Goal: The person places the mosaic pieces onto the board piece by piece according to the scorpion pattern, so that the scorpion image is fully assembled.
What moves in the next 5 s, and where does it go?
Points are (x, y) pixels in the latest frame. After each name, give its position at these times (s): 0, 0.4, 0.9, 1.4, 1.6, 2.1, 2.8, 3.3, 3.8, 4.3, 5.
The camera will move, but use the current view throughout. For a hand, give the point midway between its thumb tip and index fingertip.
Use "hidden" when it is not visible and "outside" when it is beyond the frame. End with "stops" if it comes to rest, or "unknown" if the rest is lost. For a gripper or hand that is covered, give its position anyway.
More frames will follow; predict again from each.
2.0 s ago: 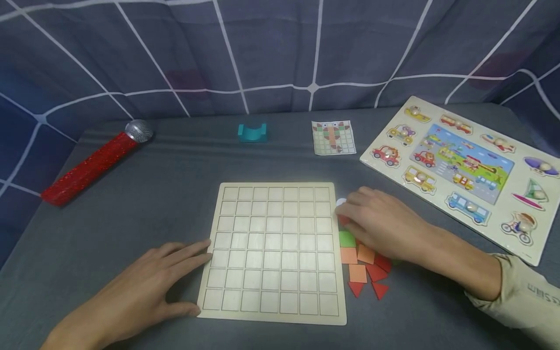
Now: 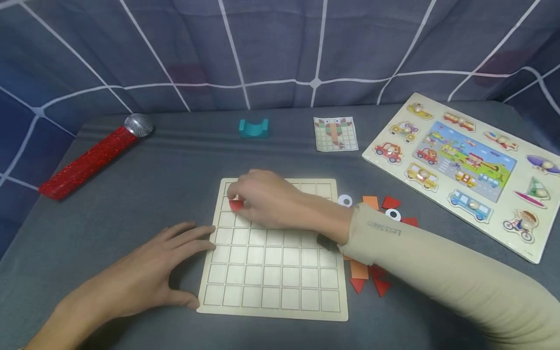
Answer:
red quarter-circle mosaic piece: (362, 215) (362, 215) (362, 215) (362, 215) (362, 215) (362, 215) (362, 215) (362, 215) (362, 216) (360, 217) (310, 208)
right hand: (236, 209) (226, 205) (229, 207) (232, 208) (233, 206) (271, 216) (354, 222) (358, 218) (356, 221) (358, 226) (308, 207)

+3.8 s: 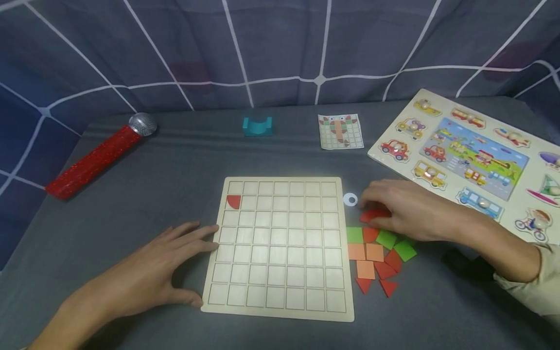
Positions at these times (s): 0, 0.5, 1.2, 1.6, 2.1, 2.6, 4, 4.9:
red quarter-circle mosaic piece: (368, 215) (366, 216) (315, 207) (287, 196) (251, 185) stops
right hand: (361, 221) (364, 225) (313, 206) (282, 196) (247, 187) (241, 184) (250, 188) (330, 227)

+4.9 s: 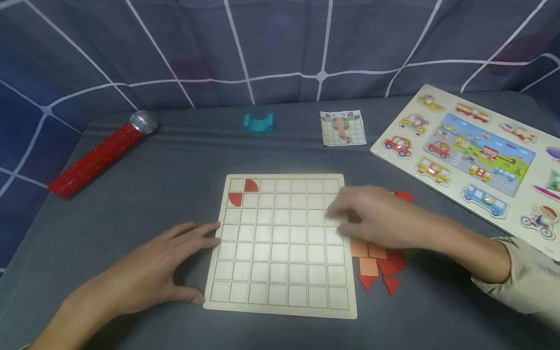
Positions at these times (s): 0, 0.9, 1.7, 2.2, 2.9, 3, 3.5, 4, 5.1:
green square mosaic piece: (357, 233) (357, 233) (358, 231) (360, 233) (351, 223) (344, 223) (304, 214) (267, 200) (248, 199)
right hand: (333, 225) (353, 239) (352, 240) (355, 241) (345, 232) (339, 232) (302, 219) (262, 197) (248, 204)

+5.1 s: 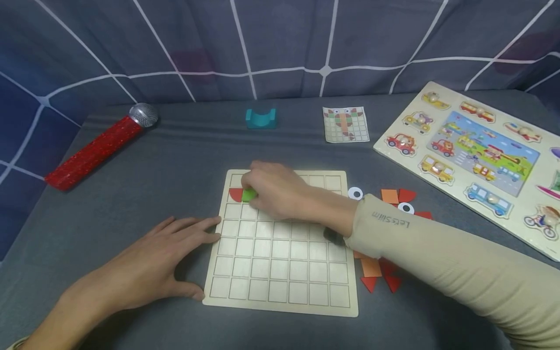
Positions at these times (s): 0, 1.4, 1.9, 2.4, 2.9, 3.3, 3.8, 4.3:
right hand: (249, 200) (290, 225) (336, 235) (367, 238) (374, 232) (372, 231) (374, 233) (370, 236)

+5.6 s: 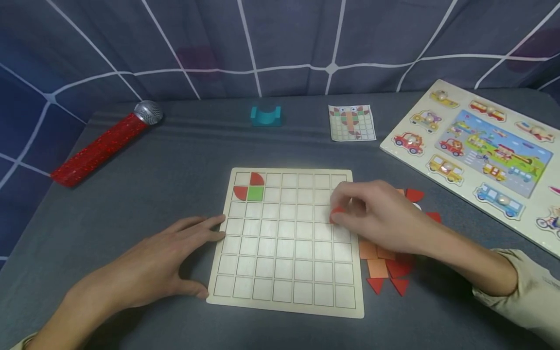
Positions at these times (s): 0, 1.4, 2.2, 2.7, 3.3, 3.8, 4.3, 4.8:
red quarter-circle mosaic piece: (337, 213) (270, 195) stops
right hand: (332, 218) (269, 195) (273, 192) (271, 195) (271, 198) (291, 195) (335, 193) (354, 195)

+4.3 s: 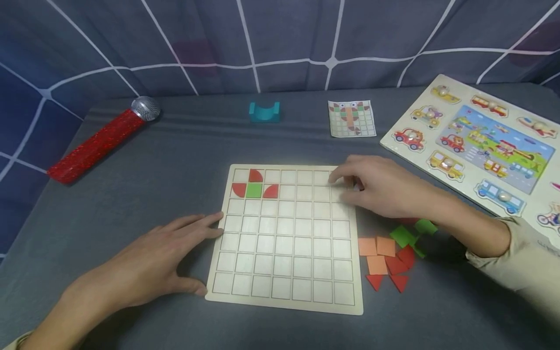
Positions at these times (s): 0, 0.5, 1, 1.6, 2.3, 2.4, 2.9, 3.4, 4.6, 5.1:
round white eye mosaic piece: (361, 189) (361, 190) (364, 192) (346, 182) (282, 181) (274, 178) stops
right hand: (334, 190) (354, 192) (358, 196) (341, 186) (279, 180) (271, 177) (267, 174) (271, 175) (285, 180) (334, 196)

